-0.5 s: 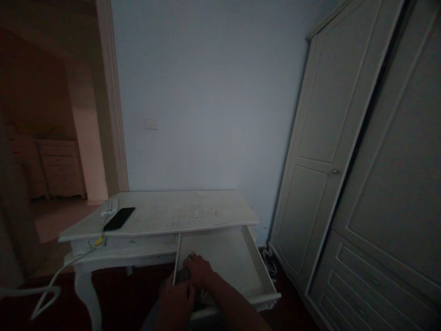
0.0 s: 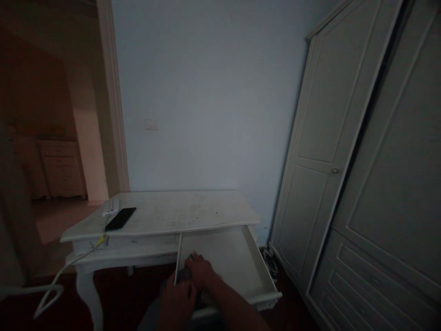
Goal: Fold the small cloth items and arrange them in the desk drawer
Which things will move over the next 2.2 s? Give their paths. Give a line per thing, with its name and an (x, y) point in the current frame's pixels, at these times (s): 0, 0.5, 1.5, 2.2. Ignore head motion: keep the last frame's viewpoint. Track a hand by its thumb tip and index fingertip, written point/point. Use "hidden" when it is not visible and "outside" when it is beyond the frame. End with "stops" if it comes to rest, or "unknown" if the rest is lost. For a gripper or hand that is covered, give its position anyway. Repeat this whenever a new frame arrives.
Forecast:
gray cloth with cream trim: (189, 277) (213, 259) (213, 265) (201, 290)
right hand: (186, 281)/(185, 267) (210, 256)/(215, 241) (209, 268)/(214, 245) (198, 301)/(197, 276)

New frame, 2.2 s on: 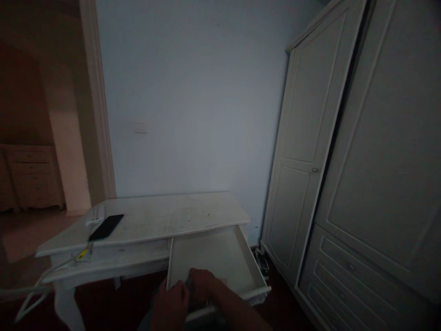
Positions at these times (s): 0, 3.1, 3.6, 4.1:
gray cloth with cream trim: (194, 293) (187, 273) (212, 280) (211, 282)
right hand: (192, 305)/(190, 280) (186, 279)/(191, 256) (213, 296)/(215, 262) (211, 297)/(214, 261)

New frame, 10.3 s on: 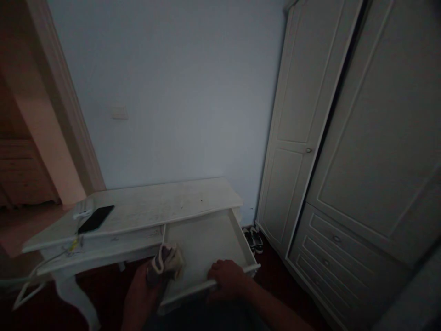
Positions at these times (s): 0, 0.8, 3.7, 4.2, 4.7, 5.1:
gray cloth with cream trim: (164, 264) hidden hidden (234, 278) (184, 295) (240, 274)
right hand: (208, 307)/(211, 281) (203, 299)/(211, 280) (227, 284)/(229, 261) (235, 271)/(229, 266) (226, 284)/(230, 265) (234, 268)/(231, 267)

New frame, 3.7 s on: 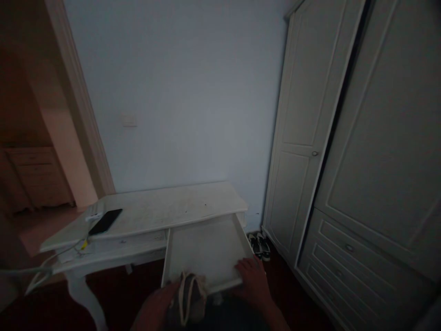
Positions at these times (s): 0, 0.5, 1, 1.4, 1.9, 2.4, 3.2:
gray cloth with cream trim: hidden (238, 285) (188, 301) (245, 282) (201, 300) (244, 279) (243, 272)
right hand: (232, 292)/(234, 268) (239, 278)/(233, 273) (230, 292)/(234, 271) (238, 275)/(235, 274) (236, 270)/(231, 249) (185, 296)/(188, 268) (247, 284)/(239, 255)

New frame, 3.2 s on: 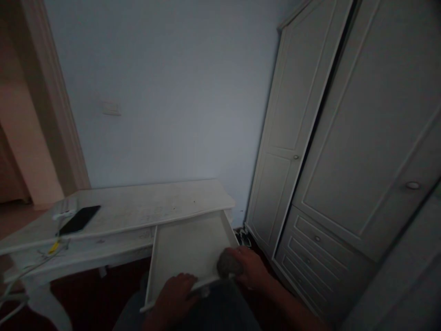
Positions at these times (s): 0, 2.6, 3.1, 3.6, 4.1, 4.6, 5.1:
gray cloth with cream trim: (229, 264) (226, 264) (218, 271) (178, 284) (179, 286) (178, 285) (197, 278)
left hand: (196, 296)/(198, 281) (200, 291)/(197, 284) (177, 302)/(184, 276) (175, 299)/(180, 278) unknown
right hand: (232, 275)/(226, 249) (229, 276)/(223, 259) (224, 294)/(210, 264) (181, 311)/(174, 273) (177, 314)/(175, 276) (176, 316)/(175, 276) (202, 300)/(193, 271)

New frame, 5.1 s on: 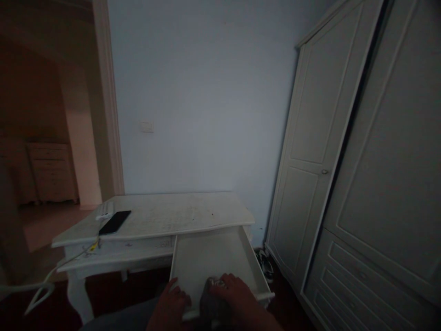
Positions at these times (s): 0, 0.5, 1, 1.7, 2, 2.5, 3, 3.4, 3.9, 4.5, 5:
gray cloth with cream trim: (214, 301) (196, 306) (245, 291) (236, 291) (216, 300) (231, 295) (194, 307) (229, 295) (170, 305) (170, 295) (174, 300)
left hand: (192, 322)/(191, 308) (191, 322)/(189, 310) (195, 323)/(190, 313) (196, 320)/(189, 313) (193, 320)/(188, 315) (193, 322)/(188, 313) (188, 323)/(190, 314) (186, 300)/(181, 277) (162, 296)/(163, 281) (171, 272)/(164, 262) (173, 283)/(164, 274)
right hand: (219, 329)/(210, 291) outside/(196, 293) (250, 317)/(238, 279) (239, 317)/(231, 278) (217, 325)/(213, 286) (232, 315)/(227, 278) (191, 330)/(189, 295) (231, 316)/(226, 279) outside/(158, 289) (156, 327)/(174, 283) outside/(192, 288)

